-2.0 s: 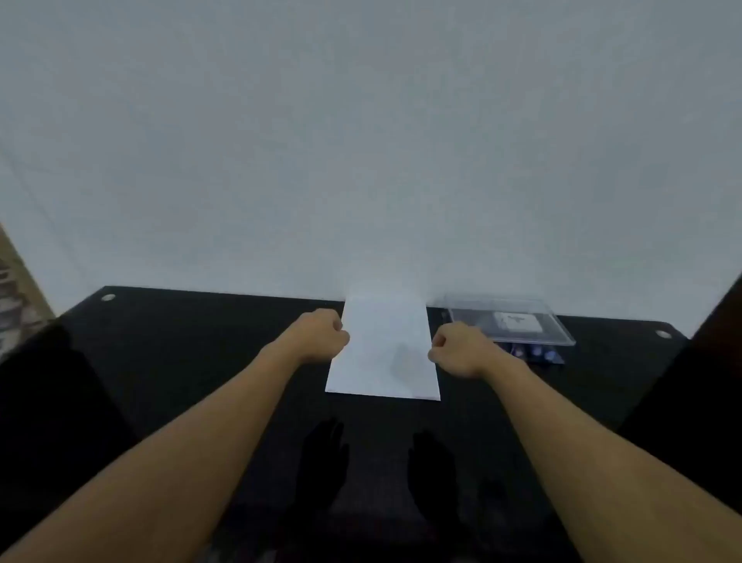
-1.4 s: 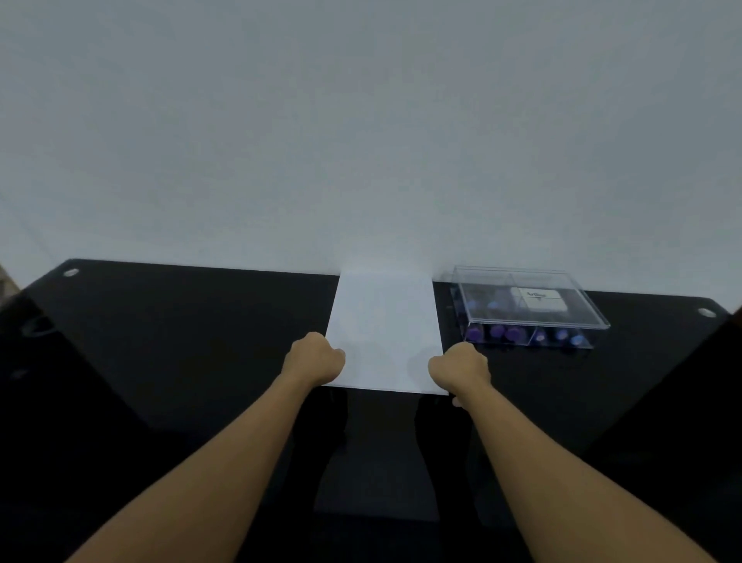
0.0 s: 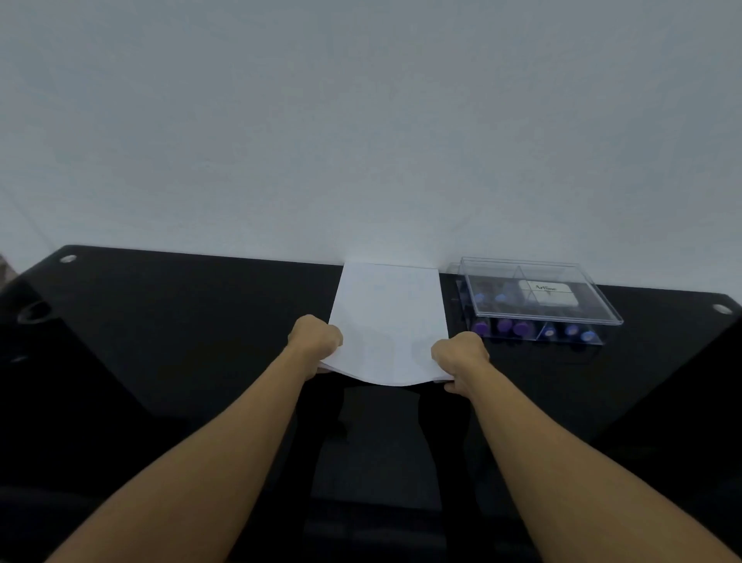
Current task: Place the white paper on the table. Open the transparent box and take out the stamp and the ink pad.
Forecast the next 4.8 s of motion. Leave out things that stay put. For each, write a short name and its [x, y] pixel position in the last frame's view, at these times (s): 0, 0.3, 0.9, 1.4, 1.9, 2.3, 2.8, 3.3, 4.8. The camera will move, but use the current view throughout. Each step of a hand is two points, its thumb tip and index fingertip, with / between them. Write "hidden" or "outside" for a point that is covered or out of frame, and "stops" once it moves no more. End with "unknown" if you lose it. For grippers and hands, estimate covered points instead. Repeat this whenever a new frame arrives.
white paper: [388, 323] [388, 330] [381, 392] [378, 429] [376, 431] [377, 431] [379, 429] [375, 425] [375, 425]
transparent compartment box: [533, 316] [533, 316] [533, 316] [533, 316] [533, 316] [533, 316] [533, 316] [533, 316] [554, 368]
clear plastic box lid: [538, 293] [538, 293] [538, 293] [538, 293] [538, 293] [538, 293] [538, 293] [538, 293] [553, 347]
left hand: [334, 342]/[332, 337] [324, 364]/[332, 350] [325, 478]/[326, 436] [317, 536]/[314, 480] [306, 540]/[297, 490] [307, 544]/[296, 490] [317, 478]/[289, 426] [452, 344]/[433, 316] [531, 371]/[507, 335]
right hand: [442, 355]/[442, 353] [454, 371]/[444, 364] [458, 444]/[447, 430] [458, 491]/[454, 474] [451, 562]/[452, 490] outside/[459, 502] [449, 525]/[470, 475] [547, 372]/[551, 369] [586, 373]/[594, 344]

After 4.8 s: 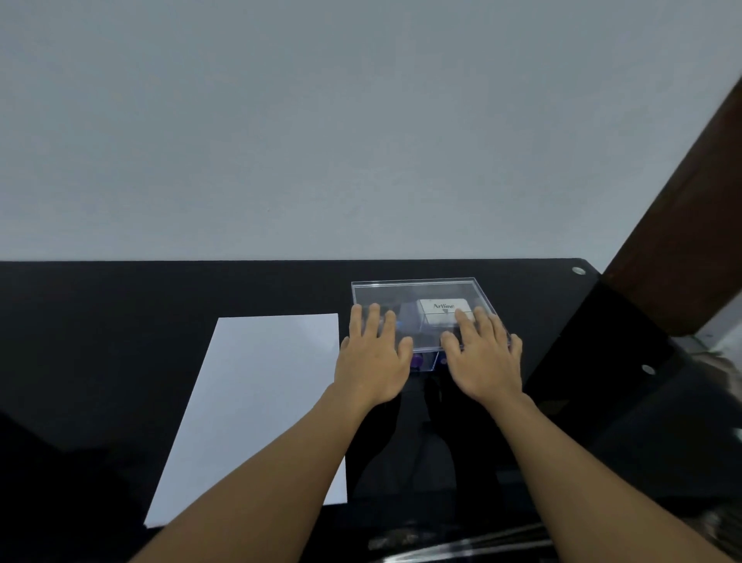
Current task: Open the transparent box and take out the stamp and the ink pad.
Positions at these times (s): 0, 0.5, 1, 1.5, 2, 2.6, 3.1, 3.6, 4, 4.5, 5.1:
transparent compartment box: [424, 331] [433, 382] [445, 418] [446, 418] [452, 414] [461, 411] stops
clear plastic box lid: [424, 312] [435, 365] [448, 405] [449, 408] [455, 404] [459, 400] [468, 396] [435, 299] [292, 342] [112, 364] [112, 356]
left hand: [403, 335]/[387, 307] [413, 398]/[393, 358] [428, 449]/[403, 397] [430, 452]/[404, 399] [441, 449]/[412, 395] [399, 416]/[384, 403] [407, 412]/[407, 400] [312, 296]/[330, 299] [165, 351]/[177, 344] outside/[3, 371] [6, 364]/[13, 378]
right hand: [451, 332]/[461, 307] [470, 394]/[480, 360] [487, 441]/[498, 403] [491, 446]/[499, 404] [498, 439]/[507, 399] [528, 390]/[533, 401] [538, 383]/[541, 397] [565, 292]/[528, 298] [408, 352]/[391, 345] [216, 380]/[205, 395] [179, 373]/[179, 377]

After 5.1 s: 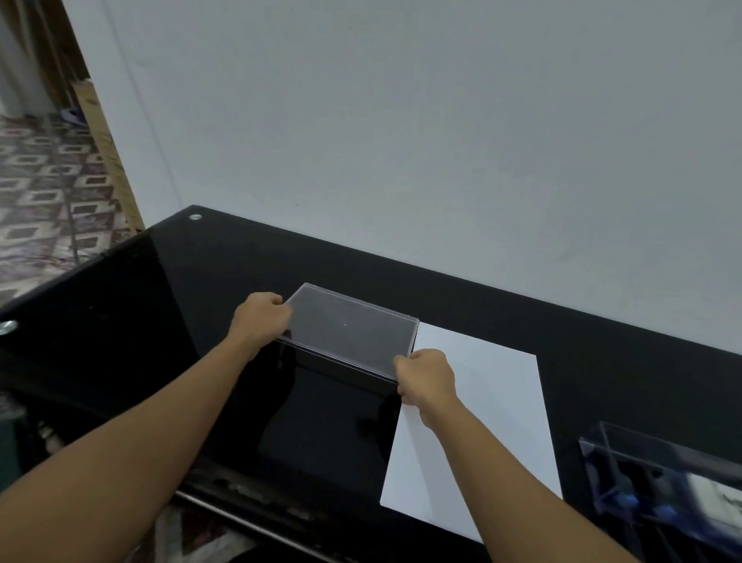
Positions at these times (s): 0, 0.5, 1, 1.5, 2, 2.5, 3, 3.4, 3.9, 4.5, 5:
Artline ink pad: [719, 504] [719, 504] [719, 504] [719, 504] [719, 504] outside [732, 507] outside outside [619, 384] [398, 380]
left hand: [281, 313]/[280, 325] [285, 316]/[286, 317] [330, 319]/[332, 314] [577, 386]/[576, 379] outside outside/[711, 483] outside/[708, 482] outside/[713, 476] outside [597, 386]/[628, 376] [361, 377]/[370, 345]
right hand: [403, 368]/[410, 373] [405, 371]/[415, 377] [454, 386]/[454, 400] [722, 492]/[716, 521] outside outside outside outside outside [675, 409]/[670, 395] [427, 411]/[429, 401]

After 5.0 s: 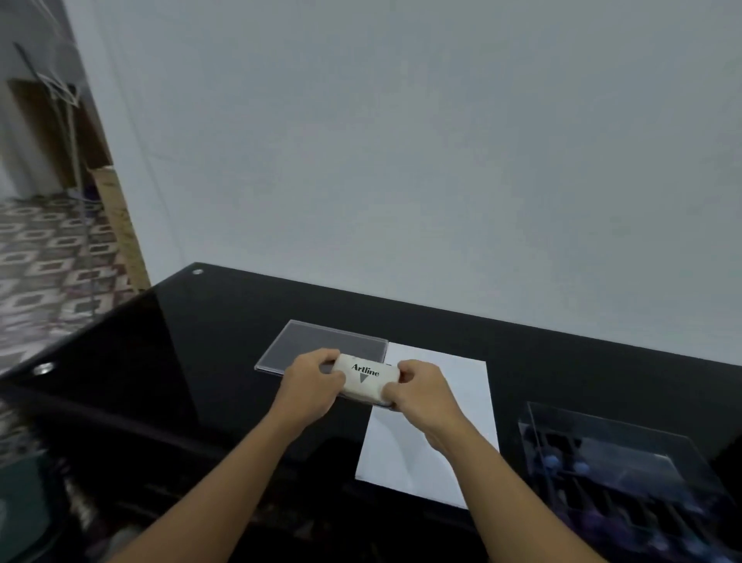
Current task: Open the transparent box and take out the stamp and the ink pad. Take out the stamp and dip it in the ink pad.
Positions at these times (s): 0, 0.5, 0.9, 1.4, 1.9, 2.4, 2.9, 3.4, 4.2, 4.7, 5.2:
Artline ink pad: [365, 378] [327, 410] [327, 418] [325, 416] [325, 405] stops
small blue-topped stamp: [580, 463] [580, 463] [580, 463] [580, 463] [580, 463] [580, 463] [580, 463] hidden hidden [562, 452] [568, 448]
left hand: [335, 373]/[341, 352] [299, 410]/[305, 386] [298, 411]/[301, 389] [290, 390]/[298, 383] [282, 379]/[301, 385] [283, 382]/[300, 386] [305, 384]/[314, 388] [441, 376]/[438, 364] [549, 429]/[534, 396] [544, 431]/[532, 398] [550, 431]/[538, 398]
right hand: [385, 396]/[387, 389] [344, 436]/[341, 409] [341, 440]/[346, 418] [336, 433]/[344, 403] [358, 377]/[358, 399] [358, 395]/[357, 408] [391, 395]/[384, 397] [516, 416]/[506, 425] [597, 442]/[583, 450] [568, 438]/[569, 445] [575, 441]/[574, 447]

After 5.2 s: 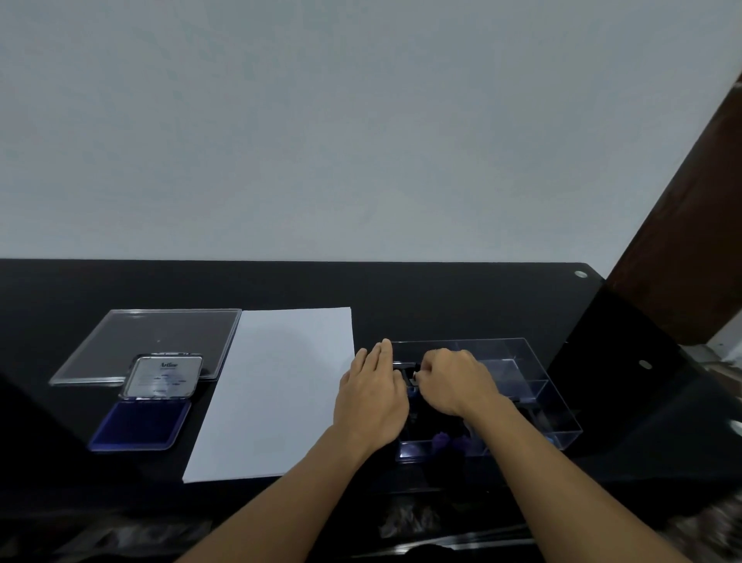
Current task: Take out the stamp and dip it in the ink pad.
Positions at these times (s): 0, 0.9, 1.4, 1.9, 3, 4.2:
small blue-topped stamp: [417, 378] [349, 351] [190, 384] [125, 399] [100, 408] [102, 409]
left hand: [394, 368]/[385, 337] [229, 378]/[225, 344] [83, 411]/[88, 374] [54, 406]/[52, 384] [63, 416]/[56, 389] [65, 416]/[57, 391]
right hand: [421, 370]/[423, 375] [348, 352]/[353, 357] [191, 383]/[202, 383] [119, 396]/[127, 402] [91, 408]/[108, 400] [101, 409]/[106, 404]

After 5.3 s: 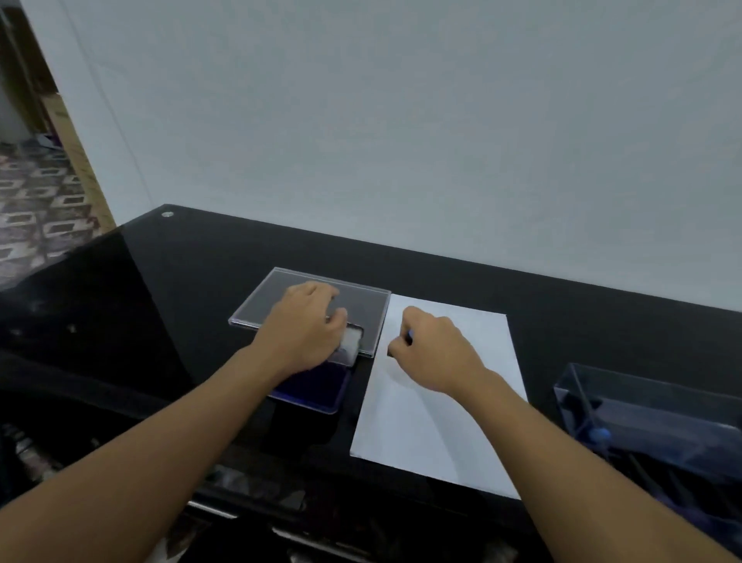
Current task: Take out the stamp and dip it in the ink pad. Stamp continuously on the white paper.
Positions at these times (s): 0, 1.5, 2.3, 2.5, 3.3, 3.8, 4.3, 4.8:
small blue-topped stamp: [402, 345] [481, 309] [481, 310] [481, 310] [501, 270] [515, 264] [503, 264] [382, 313]
left hand: [339, 307]/[335, 291] [435, 305]/[430, 301] [436, 305]/[431, 300] [436, 305]/[431, 300] [435, 303]/[432, 294] [436, 304]/[433, 297] [414, 289]/[409, 274] [292, 318]/[286, 298]
right hand: [400, 338]/[412, 343] [484, 303]/[491, 303] [489, 305]/[493, 304] [487, 303]/[493, 302] [496, 267]/[506, 271] [511, 259]/[521, 263] [494, 259]/[506, 265] [380, 310]/[388, 314]

